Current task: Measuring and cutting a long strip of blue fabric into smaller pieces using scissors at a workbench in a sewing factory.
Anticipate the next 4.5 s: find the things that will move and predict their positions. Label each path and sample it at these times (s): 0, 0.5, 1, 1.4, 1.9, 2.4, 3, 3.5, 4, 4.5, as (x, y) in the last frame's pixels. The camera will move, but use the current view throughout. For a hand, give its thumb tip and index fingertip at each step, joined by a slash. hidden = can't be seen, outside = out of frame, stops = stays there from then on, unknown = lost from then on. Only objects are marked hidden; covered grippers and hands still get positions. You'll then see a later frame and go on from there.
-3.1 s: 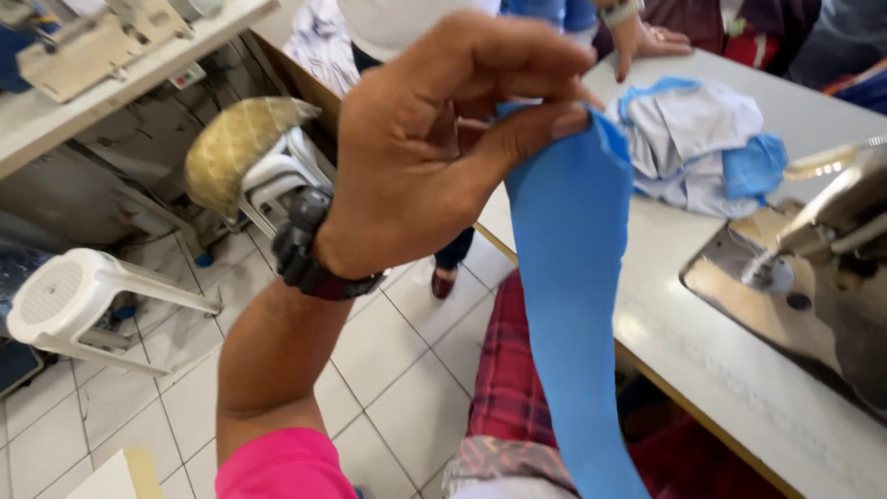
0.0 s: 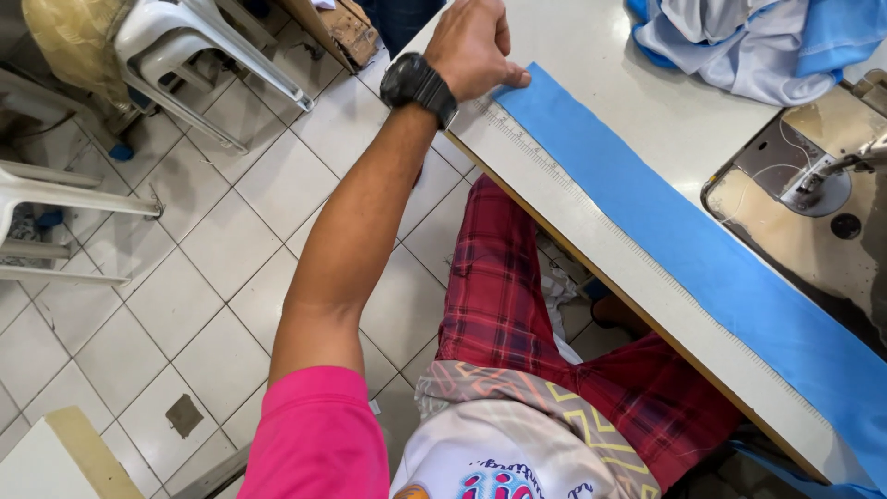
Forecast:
long blue fabric strip: (710, 261) (704, 240) (701, 243) (702, 256) (689, 250) (687, 258) (687, 248) (688, 256) stops
left hand: (529, 79)/(499, 53) (513, 58)/(475, 35) (497, 63)/(461, 34) (490, 57)/(453, 30) (482, 60)/(445, 33) (479, 65)/(444, 38) (482, 60)/(444, 33) (479, 64)/(442, 33) (484, 62)/(446, 36) (485, 60)/(448, 35)

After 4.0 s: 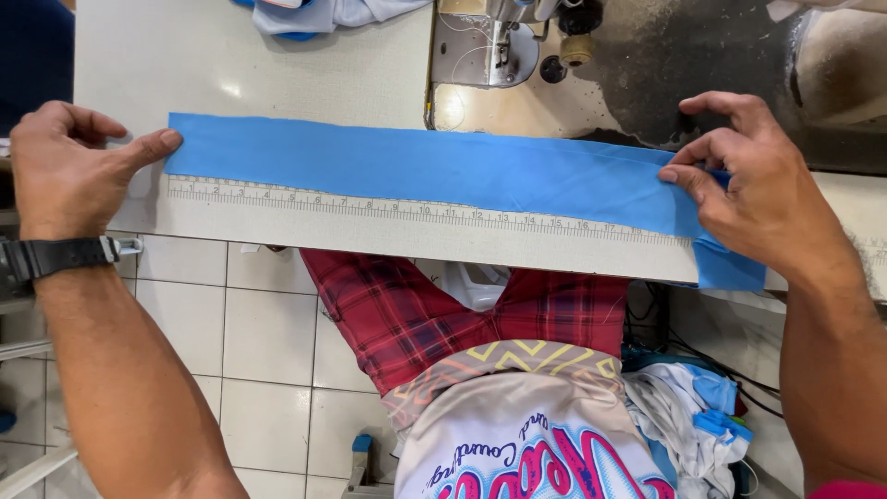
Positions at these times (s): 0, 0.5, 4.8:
long blue fabric strip: (468, 171) (469, 168) (490, 137)
left hand: (177, 133)/(116, 138) (174, 131)/(115, 138) (209, 112)/(157, 122)

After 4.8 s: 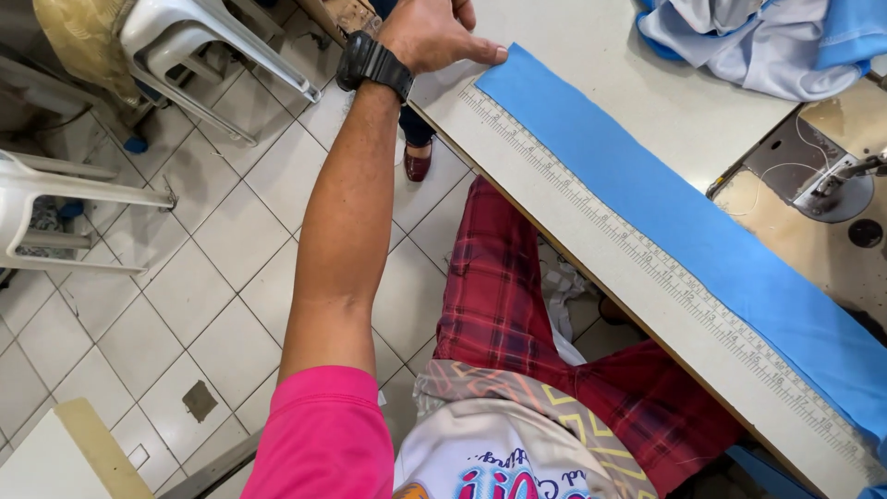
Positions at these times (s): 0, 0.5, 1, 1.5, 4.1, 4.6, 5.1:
long blue fabric strip: (708, 243) (698, 245) (697, 243) (696, 244) hidden hidden (685, 235)
left hand: (501, 56)/(462, 36) (493, 54)/(456, 34) (491, 60)/(455, 32) (492, 56)/(456, 33) outside outside outside/(462, 5)

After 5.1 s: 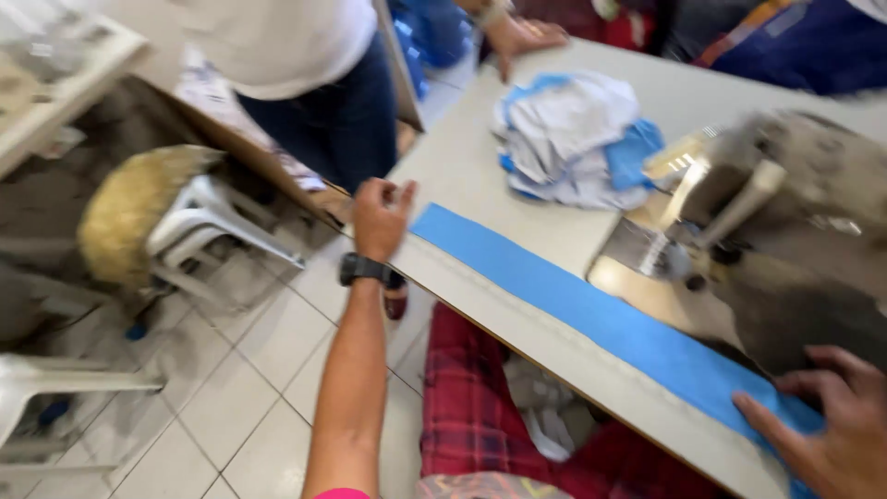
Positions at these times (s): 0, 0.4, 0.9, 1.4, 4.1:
long blue fabric strip: (613, 326) (627, 342) (619, 337) (611, 333) (699, 372)
left hand: (413, 186)/(398, 195) (389, 218)/(384, 216) (500, 302)/(490, 282) (486, 288)/(478, 267) (678, 451)/(694, 370)
right hand: (746, 403)/(787, 393) (767, 417)/(806, 402) unknown

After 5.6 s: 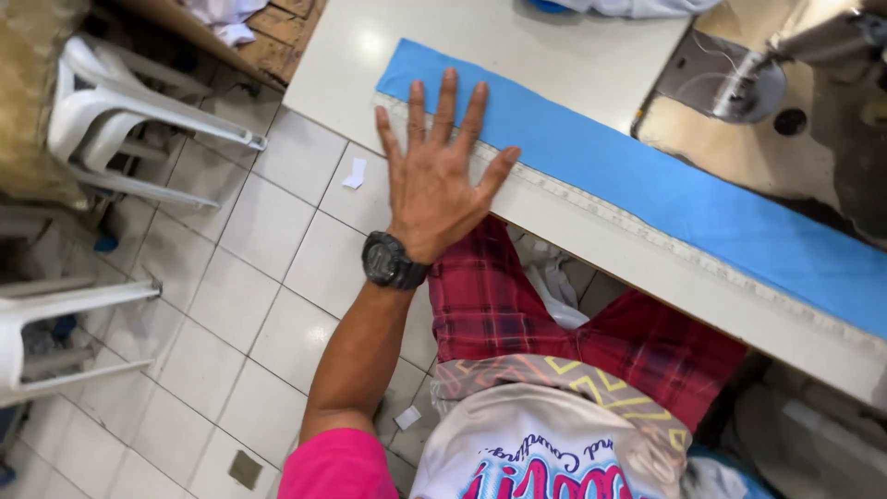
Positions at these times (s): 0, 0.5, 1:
long blue fabric strip: (672, 202) (731, 232) (720, 236)
left hand: (512, 154)/(477, 80) (479, 140)/(445, 66) (478, 153)/(448, 75)

